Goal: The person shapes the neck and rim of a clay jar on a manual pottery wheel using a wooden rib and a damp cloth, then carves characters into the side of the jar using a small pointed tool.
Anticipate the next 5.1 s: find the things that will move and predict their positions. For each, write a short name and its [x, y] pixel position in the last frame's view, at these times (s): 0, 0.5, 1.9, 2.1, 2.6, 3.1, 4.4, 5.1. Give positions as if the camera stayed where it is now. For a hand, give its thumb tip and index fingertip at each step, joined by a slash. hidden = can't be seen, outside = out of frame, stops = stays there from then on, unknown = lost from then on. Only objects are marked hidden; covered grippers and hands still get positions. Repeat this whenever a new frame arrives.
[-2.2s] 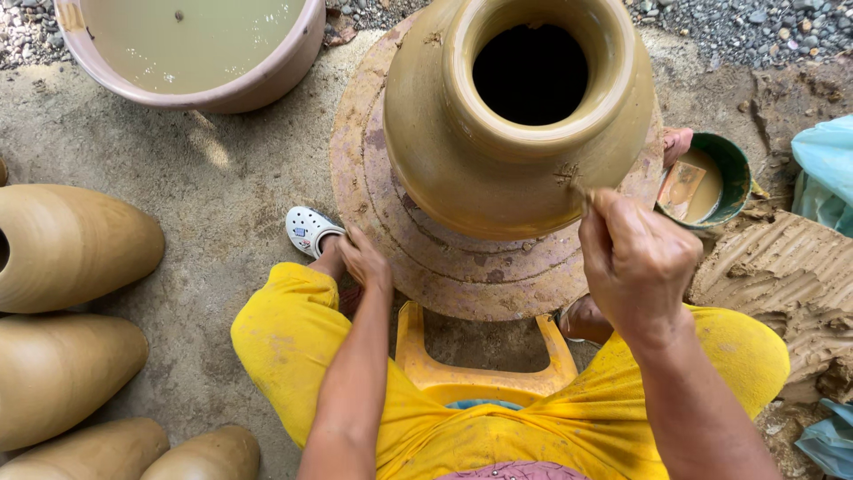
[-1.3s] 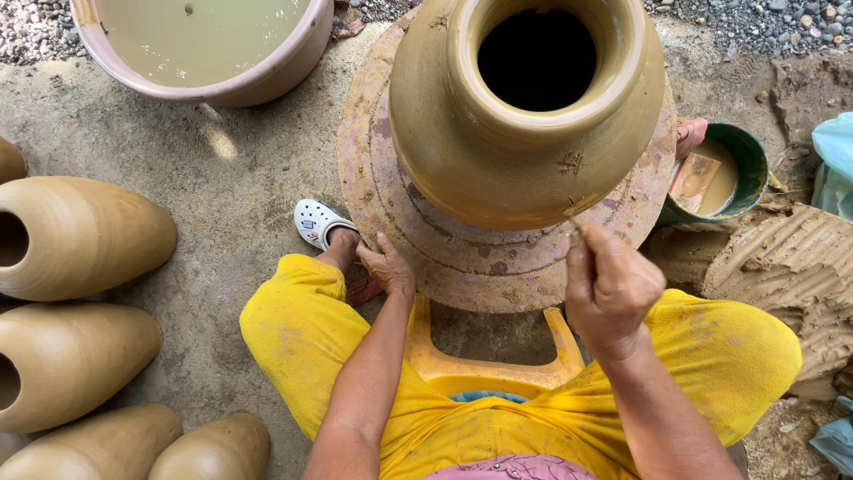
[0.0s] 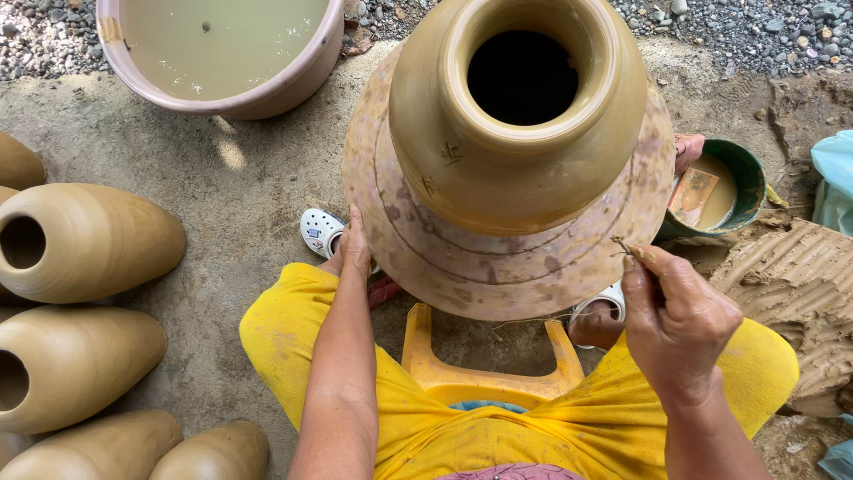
small pointed carving tool: [624, 245] [587, 238] [547, 192] [547, 183] [566, 171] [531, 179] [529, 240] [562, 262]
left hand: [353, 206]/[361, 220] [365, 214]/[356, 218] [376, 231]/[362, 235] [379, 236]/[359, 244] [384, 242]/[370, 251] [384, 242]/[369, 251] [384, 240]/[367, 249] [382, 238]/[358, 246]
right hand: [632, 259]/[641, 257] [593, 251]/[601, 248] [553, 206]/[557, 198] [553, 193]/[558, 188] [575, 175]/[577, 186] [539, 183]/[544, 189] [534, 249]/[536, 245] [563, 266]/[559, 270]

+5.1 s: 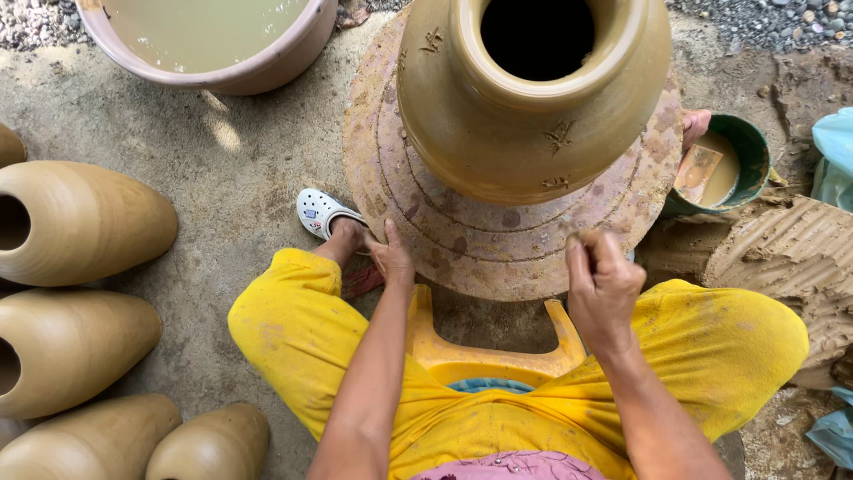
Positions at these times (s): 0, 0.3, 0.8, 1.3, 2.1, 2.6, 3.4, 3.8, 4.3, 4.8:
small pointed carving tool: [576, 235] [515, 315] hidden hidden hidden hidden hidden hidden hidden hidden
hand-rolled piece of clay: hidden hidden hidden hidden hidden [701, 335] [594, 395] [603, 447] outside outside
left hand: [386, 216]/[360, 225] [459, 286]/[469, 259] [475, 306]/[469, 285] [457, 311]/[456, 290] [451, 305]/[447, 285] [483, 320]/[483, 299] [600, 359]/[593, 325] outside/[658, 451] outside outside/[641, 447]
right hand: [576, 239]/[572, 243] [528, 320]/[519, 318] [551, 341]/[538, 316] [801, 273]/[817, 263] [766, 257]/[784, 262] [698, 335]/[710, 320] [616, 446]/[686, 399] [632, 450]/[630, 389] [659, 472]/[653, 440] outside

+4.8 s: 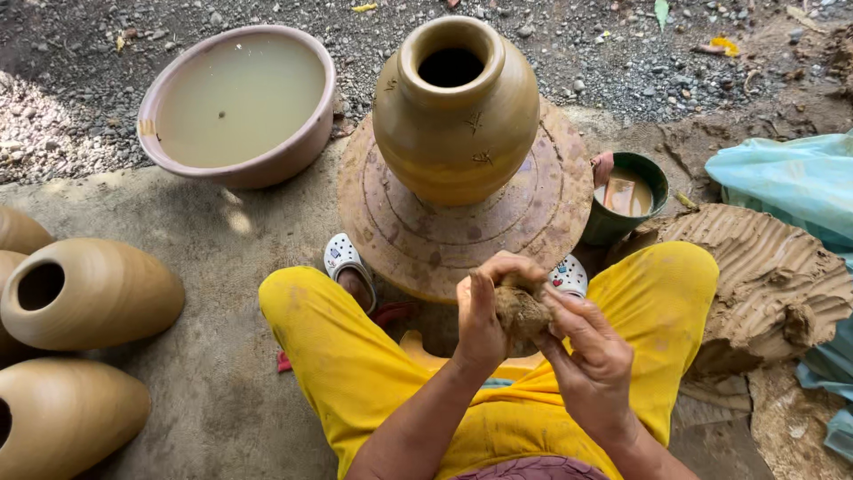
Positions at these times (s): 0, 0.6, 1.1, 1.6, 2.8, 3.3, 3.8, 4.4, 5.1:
hand-rolled piece of clay: [521, 313] [494, 308] [500, 294] [531, 338] [534, 312] [525, 309] [491, 302] [487, 309] [525, 301]
left hand: [476, 293]/[532, 282] [505, 282]/[492, 253] [525, 314]/[485, 243] [535, 361]/[504, 242] [537, 360]/[526, 255] [550, 375]/[569, 286] [505, 306]/[496, 261] [464, 255]/[462, 233] [550, 344]/[532, 289]
right hand: [540, 336]/[548, 300] [550, 347]/[541, 326] [535, 346]/[537, 296] [547, 334]/[524, 315] [558, 290]/[541, 272] [552, 343]/[518, 310] [522, 346]/[514, 319] [514, 362]/[516, 320] [541, 353]/[536, 313]

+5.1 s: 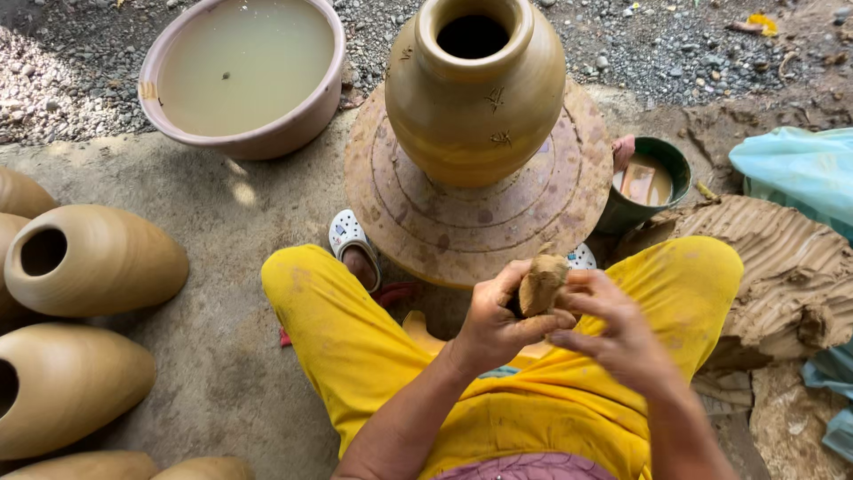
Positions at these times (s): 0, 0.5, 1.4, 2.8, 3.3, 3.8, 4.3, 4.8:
hand-rolled piece of clay: [541, 287] [554, 302] [561, 280] [561, 288] [570, 281] [559, 287] [559, 311] [574, 312]
left hand: [568, 333]/[551, 274] [570, 359]/[528, 226] [580, 325]/[562, 258] [577, 351]/[563, 254] [586, 328]/[568, 245] [582, 320]/[566, 274] [591, 333]/[572, 333] [592, 367]/[571, 290]
right hand: [555, 341]/[551, 299] [519, 314]/[517, 268] [575, 269]/[567, 196] [551, 244]/[542, 206] [597, 235]/[584, 186] [569, 232]/[551, 206] [515, 268]/[499, 258] [552, 247]/[526, 239]

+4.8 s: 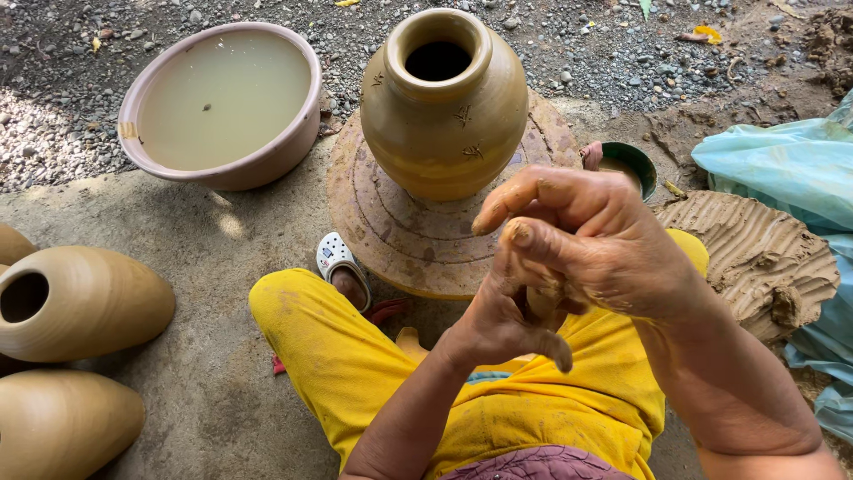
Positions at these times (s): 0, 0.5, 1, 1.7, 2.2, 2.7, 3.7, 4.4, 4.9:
hand-rolled piece of clay: [541, 293] [542, 283] [558, 267] [557, 263] [553, 265] [546, 276] [563, 272] [571, 259] [578, 226]
left hand: [565, 346]/[541, 276] [567, 335]/[541, 233] [571, 322]/[560, 249] [548, 286]/[559, 262] [543, 293]/[557, 273] [570, 324]/[538, 216] [586, 324]/[561, 208] [561, 338]/[548, 228] [558, 281]/[562, 220]
right hand: [511, 232]/[490, 228] [541, 206]/[512, 202] [582, 167]/[544, 163] [637, 252]/[574, 213] [613, 224]/[576, 215] [510, 287]/[487, 243] [551, 206]/[523, 151] [583, 163]/[555, 105] [611, 76]/[558, 67]

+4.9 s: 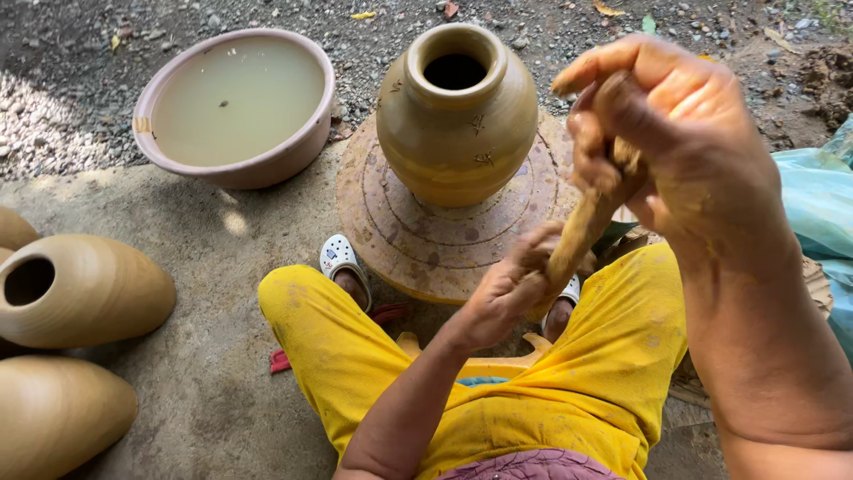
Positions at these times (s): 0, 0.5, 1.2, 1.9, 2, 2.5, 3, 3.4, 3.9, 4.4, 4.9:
hand-rolled piece of clay: [581, 233] [552, 249] [563, 237] [561, 233] [558, 227] [508, 276] [519, 279] [508, 280] [508, 302] [496, 298] [476, 279]
short clay coil: hidden hidden hidden hidden hidden [582, 242] [550, 256] [532, 269] [511, 332] [507, 317] [494, 277]
left hand: [559, 289]/[564, 231] [519, 262]/[544, 271] [543, 289]/[552, 281] [532, 267]/[544, 266] [520, 256]/[532, 257] [510, 259]/[503, 233] [532, 270]/[525, 236] [536, 284]/[525, 248] [532, 327]/[537, 288] [521, 319]/[523, 280] [477, 257]/[479, 250]
right hand: [619, 91]/[569, 84] [571, 207]/[565, 168] [579, 208]/[577, 167] [584, 208]/[591, 165] [594, 200]/[611, 160] [585, 240]/[593, 191] [542, 270]/[539, 226] [541, 263]/[533, 235] [557, 306]/[533, 280] [591, 226]/[580, 220] [488, 285]/[492, 271]

